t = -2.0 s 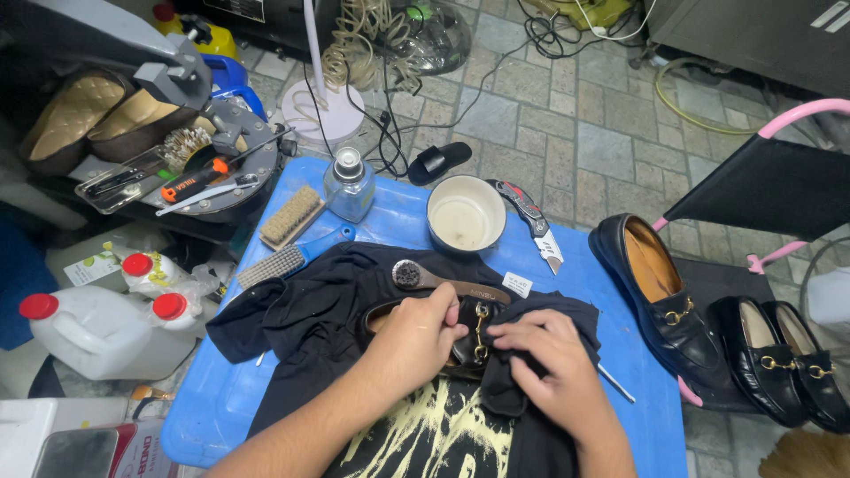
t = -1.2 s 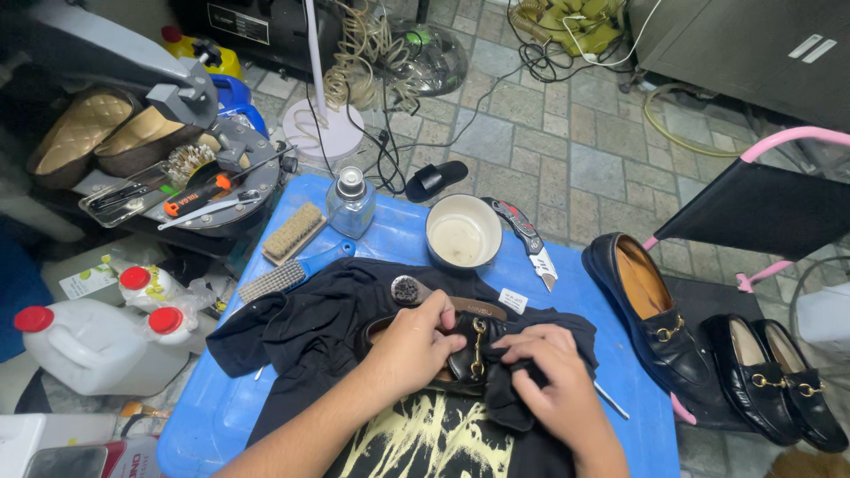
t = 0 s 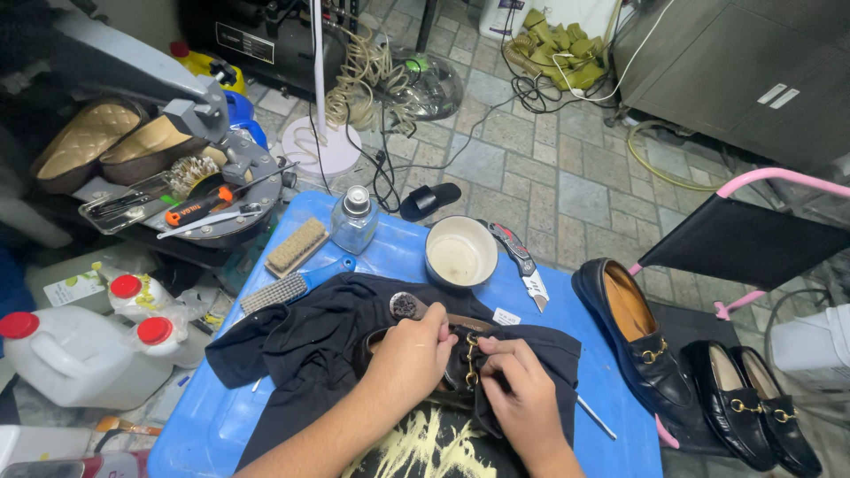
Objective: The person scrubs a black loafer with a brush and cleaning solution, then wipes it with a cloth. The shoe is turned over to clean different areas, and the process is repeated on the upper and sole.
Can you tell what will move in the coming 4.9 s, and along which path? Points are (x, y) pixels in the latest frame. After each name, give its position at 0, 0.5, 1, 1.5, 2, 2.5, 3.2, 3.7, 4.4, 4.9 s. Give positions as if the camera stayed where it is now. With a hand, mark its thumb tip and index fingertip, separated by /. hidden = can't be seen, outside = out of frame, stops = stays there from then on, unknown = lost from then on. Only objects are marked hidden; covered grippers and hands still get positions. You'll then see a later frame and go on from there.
black loafer with gold buckle: (461, 361) (469, 362) (455, 360) (450, 365) (446, 361) (447, 363) (449, 375) (449, 395) (468, 359) (477, 362)
black printed T-shirt: (396, 398) (398, 401) (398, 407) (395, 408) (391, 411) (389, 415) (391, 410) (386, 418) (400, 415) (406, 414)
left hand: (455, 335)/(442, 330) (462, 343)/(448, 347) (456, 317)/(442, 317) (457, 330)/(443, 331) (448, 327)/(436, 321) (450, 328)/(441, 320) (429, 359)/(431, 308) outside/(432, 352) (480, 382)/(455, 300) (493, 317)/(502, 292)
right hand: (485, 374)/(490, 368) (517, 363)/(514, 332) (484, 384)/(485, 357) (529, 365)/(526, 336) (469, 414)/(456, 383) (474, 437)/(464, 400) (467, 403)/(468, 378) (472, 388)/(481, 378) (576, 349)/(575, 342) (553, 374)/(552, 356)

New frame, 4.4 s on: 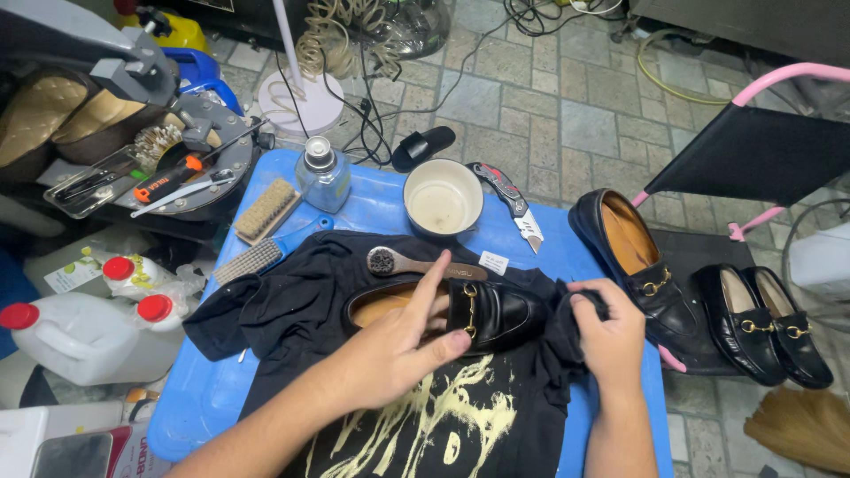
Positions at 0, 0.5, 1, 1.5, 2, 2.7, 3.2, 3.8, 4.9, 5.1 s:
black loafer with gold buckle: (452, 313) (466, 317) (517, 301) (554, 293) (498, 304) (461, 321) (475, 301) (492, 293) (803, 271) (827, 310)
black printed T-shirt: (396, 372) (397, 370) (384, 333) stops
left hand: (463, 337)/(437, 252) (473, 268)/(489, 240) (405, 202)/(486, 221) (394, 311)/(417, 302) (415, 327)/(360, 256) (410, 347)/(370, 245) (408, 360)/(383, 249) (363, 334)/(381, 243) (404, 305)/(416, 297) (399, 315)/(411, 307)
right hand: (575, 293)/(574, 286) (550, 321)/(548, 303) (552, 379)/(560, 275) (589, 326)/(582, 255) (548, 325)/(545, 266) (551, 350)/(567, 290) (572, 317)/(585, 252) (601, 285)/(563, 270) outside/(819, 336) outside/(835, 364)

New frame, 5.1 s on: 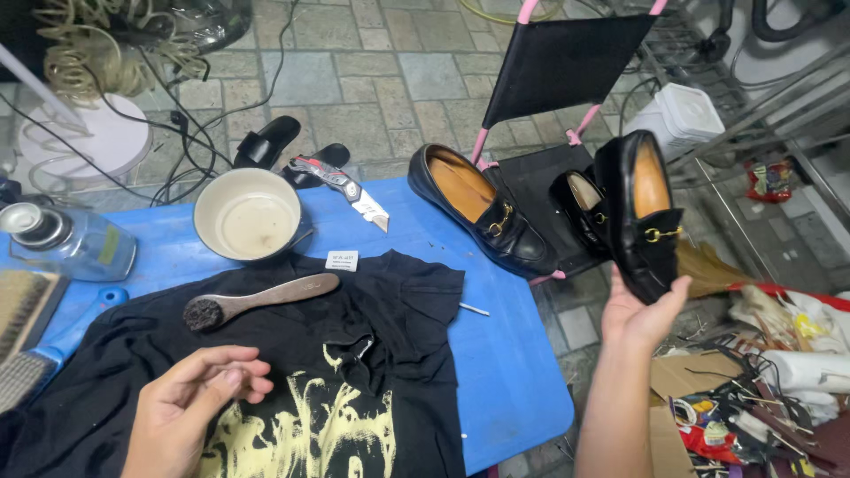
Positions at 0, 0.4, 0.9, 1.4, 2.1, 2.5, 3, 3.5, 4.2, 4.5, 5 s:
black loafer with gold buckle: (640, 215) (555, 232) (538, 230) stops
black loafer with gold buckle: (481, 210) (481, 210) (481, 210) (481, 210) (477, 226) (448, 241) (461, 238) (281, 407) (246, 417) (276, 414) (261, 410)
black printed T-shirt: (259, 372) (259, 372) (259, 372) (259, 372) (259, 372) (259, 372) (259, 372) (259, 372) (355, 382) (339, 390) (305, 407)
left hand: (237, 368)/(255, 349) (238, 375)/(253, 351) (218, 385)/(234, 357) (231, 381)/(248, 355) (258, 383)/(271, 358) (265, 390)/(275, 366) (247, 383)/(276, 388) outside/(134, 388) (111, 472)/(129, 421) (173, 459)/(160, 406) outside/(138, 384)
right hand: (692, 279)/(669, 248) (598, 265)/(582, 260) (552, 281)/(573, 269) (566, 275)/(591, 260) (537, 269)/(564, 236) (489, 290)/(519, 255) (506, 297)/(537, 264) (381, 409)/(398, 330) (570, 327)/(581, 307) unknown

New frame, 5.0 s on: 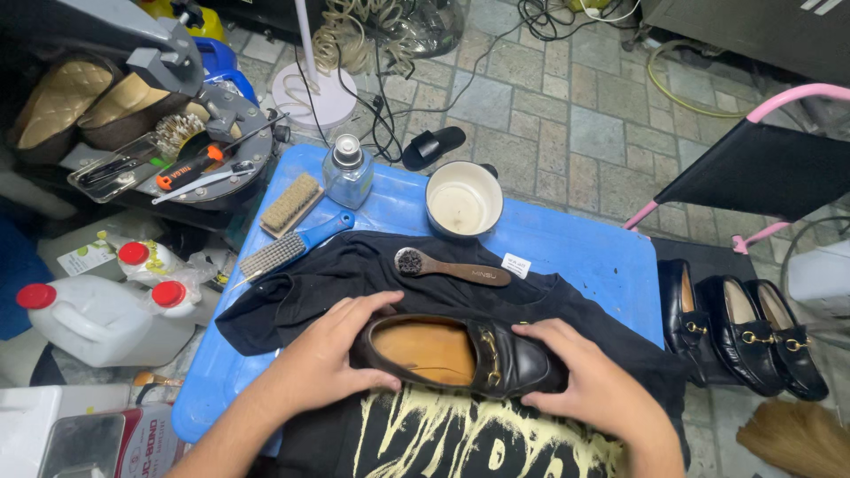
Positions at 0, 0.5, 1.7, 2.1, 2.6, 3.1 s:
black loafer with gold buckle: (458, 355) (481, 309) (473, 321) (482, 317) (489, 307) (497, 300)
left hand: (399, 390)/(403, 296) (409, 270)/(418, 293) (401, 253)/(429, 285) (395, 250)/(428, 282) (387, 260)/(413, 288) (407, 289)/(405, 275)
right hand: (529, 402)/(518, 326) (601, 299)/(566, 287) (557, 362)/(571, 300) (578, 352)/(579, 301) (594, 296)/(570, 291) (603, 300)/(579, 273)

